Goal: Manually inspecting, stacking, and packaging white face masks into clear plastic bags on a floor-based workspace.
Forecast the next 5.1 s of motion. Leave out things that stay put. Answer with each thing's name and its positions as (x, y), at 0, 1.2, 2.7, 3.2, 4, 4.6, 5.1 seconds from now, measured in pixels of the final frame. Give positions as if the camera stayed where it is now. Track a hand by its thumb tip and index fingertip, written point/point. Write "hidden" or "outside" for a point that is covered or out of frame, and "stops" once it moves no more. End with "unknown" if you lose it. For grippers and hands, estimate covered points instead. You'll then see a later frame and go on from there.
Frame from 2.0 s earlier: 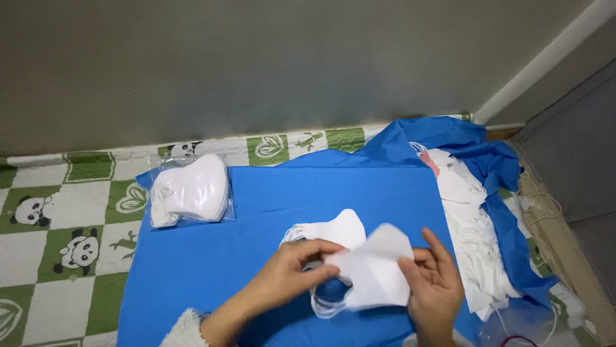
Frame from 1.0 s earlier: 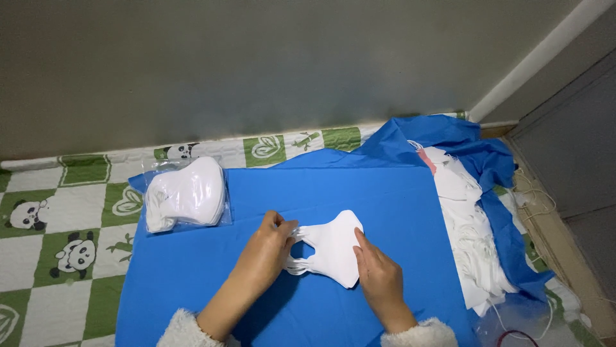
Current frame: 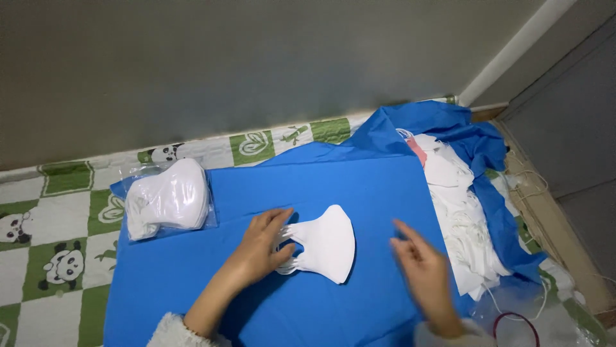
loose bunch of white face masks: (466, 233) (462, 234) (397, 197) (410, 223) (392, 219) stops
right hand: (393, 248)/(396, 223) (469, 257)/(497, 234) (402, 225)/(383, 192) (413, 240)/(391, 227) (402, 192)/(419, 177) (407, 195)/(424, 176) (407, 197)/(423, 178)

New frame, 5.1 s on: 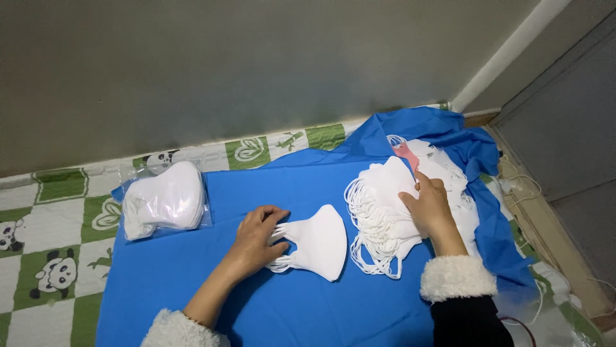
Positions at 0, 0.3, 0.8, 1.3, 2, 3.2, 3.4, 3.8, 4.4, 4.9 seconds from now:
white face mask: hidden hidden (390, 186) (393, 186) (402, 208) (318, 247) stops
white face mask: hidden hidden hidden hidden hidden (396, 193) (396, 193) (396, 193) (396, 189) (374, 212)
left hand: (286, 247)/(287, 216) (286, 248)/(287, 216) (286, 247)/(286, 216) (287, 251)/(286, 217) (300, 248)/(295, 210) (266, 258)/(284, 225) (269, 260)/(283, 231) (284, 227)/(274, 206) (283, 224)/(274, 208) (294, 242)/(286, 198)
right hand: (403, 196)/(418, 178) (402, 196)/(417, 177) (400, 194)/(413, 174) (397, 196)/(396, 152) (431, 214)/(431, 209) (343, 252)/(339, 228) (343, 253)/(337, 231) (429, 210)/(434, 192) (404, 203)/(425, 179) (393, 249)/(403, 212)

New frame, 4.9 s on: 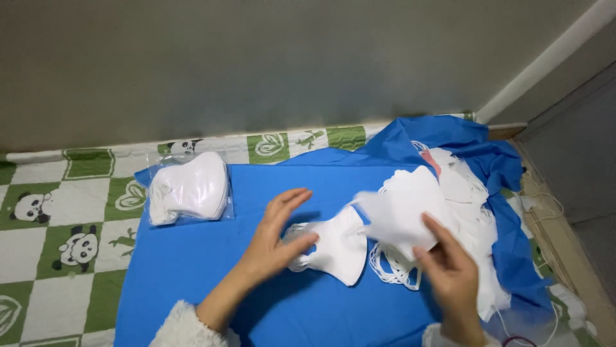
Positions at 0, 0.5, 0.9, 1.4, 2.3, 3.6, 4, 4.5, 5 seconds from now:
white face mask: (399, 217) (345, 244) (340, 248) (339, 251) (338, 247) hidden hidden hidden hidden
white face mask: hidden (423, 202) (423, 202) (423, 202) (417, 200) (352, 241) (341, 236) (337, 242) (336, 241)
left hand: (317, 239)/(312, 195) (304, 244)/(307, 235) (299, 247)/(302, 223) (297, 247)/(306, 233) (305, 248)/(303, 223) (320, 246)/(322, 220) (297, 233)/(301, 221) (295, 240)/(301, 222) (302, 236)/(299, 217)
right hand: (415, 256)/(427, 220) (364, 258)/(365, 235) (360, 259)/(362, 235) (357, 262)/(362, 238) (427, 214)/(447, 201) (377, 266)/(394, 223) (360, 259)/(363, 232) (356, 264)/(359, 236) (412, 241)/(422, 218)

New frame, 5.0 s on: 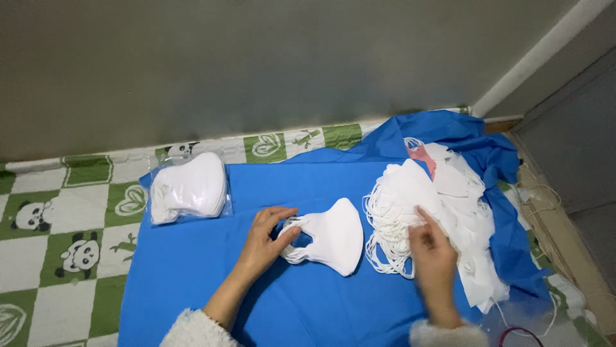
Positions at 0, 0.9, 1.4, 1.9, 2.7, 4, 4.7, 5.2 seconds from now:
stack of white face masks: (333, 237) (333, 237) (333, 237) (333, 237) (333, 237) (334, 251) (334, 266) (337, 266)
white face mask: (412, 192) (423, 188) (373, 237) (342, 241) (334, 236) hidden hidden hidden
left hand: (300, 231)/(297, 213) (302, 233)/(299, 216) (312, 254)/(303, 201) (297, 238)/(301, 228) (293, 238)/(298, 217) (331, 252)/(325, 215) (325, 272)/(329, 231) (338, 281)/(331, 236)
right hand: (409, 233)/(418, 210) (436, 212)/(438, 205) (399, 265)/(397, 249) (366, 253)/(359, 232) (354, 245)/(355, 225) (343, 256)/(364, 222) (345, 286)/(363, 238) (344, 297)/(387, 245)

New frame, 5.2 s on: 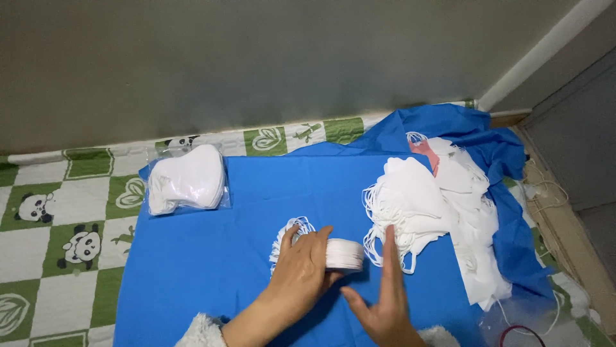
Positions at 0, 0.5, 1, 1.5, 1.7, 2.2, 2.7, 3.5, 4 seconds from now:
stack of white face masks: (331, 254) (333, 252) (334, 255) (336, 257) (336, 256) (337, 255) (337, 255) (336, 272) (326, 254)
left hand: (338, 275)/(331, 229) (341, 269)/(334, 239) (339, 269)/(337, 247) (339, 274)/(339, 248) (337, 272)/(336, 247) (333, 272)/(336, 245) (332, 274)/(334, 245) (312, 291)/(315, 260) (294, 258)/(296, 245)
right hand: (343, 290)/(387, 239) (327, 294)/(357, 242) (334, 285)/(356, 232) (347, 279)/(380, 228) (340, 279)/(372, 229) (333, 276)/(363, 224) (335, 276)/(356, 228) (355, 271)/(351, 256) (341, 251)/(360, 227)

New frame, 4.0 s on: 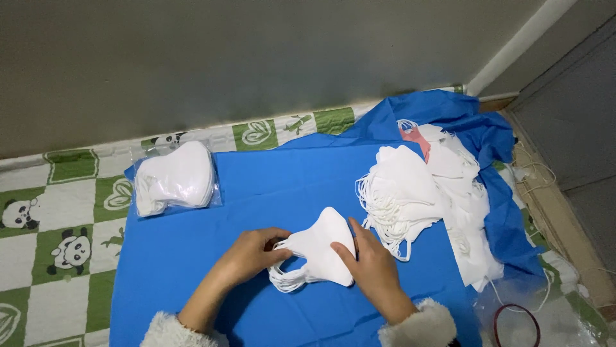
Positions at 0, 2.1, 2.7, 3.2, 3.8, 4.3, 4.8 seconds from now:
clear plastic bag: hidden (506, 306) (425, 303) (362, 225) (292, 164) (288, 171) (286, 172)
bundle of clear plastic bags: (513, 307) (518, 318) (477, 328) (455, 317) (513, 306) stops
left hand: (288, 254)/(289, 241) (318, 259)/(313, 218) (389, 300)/(384, 295) (304, 224)/(306, 221) (268, 194)/(257, 170) (270, 200)/(247, 170) (279, 209)/(275, 210)
right hand: (335, 245)/(353, 219) outside/(552, 336) (478, 304)/(444, 279) (431, 338)/(425, 330) (429, 301)/(427, 283) (329, 204)/(325, 203) (327, 210)/(327, 202)

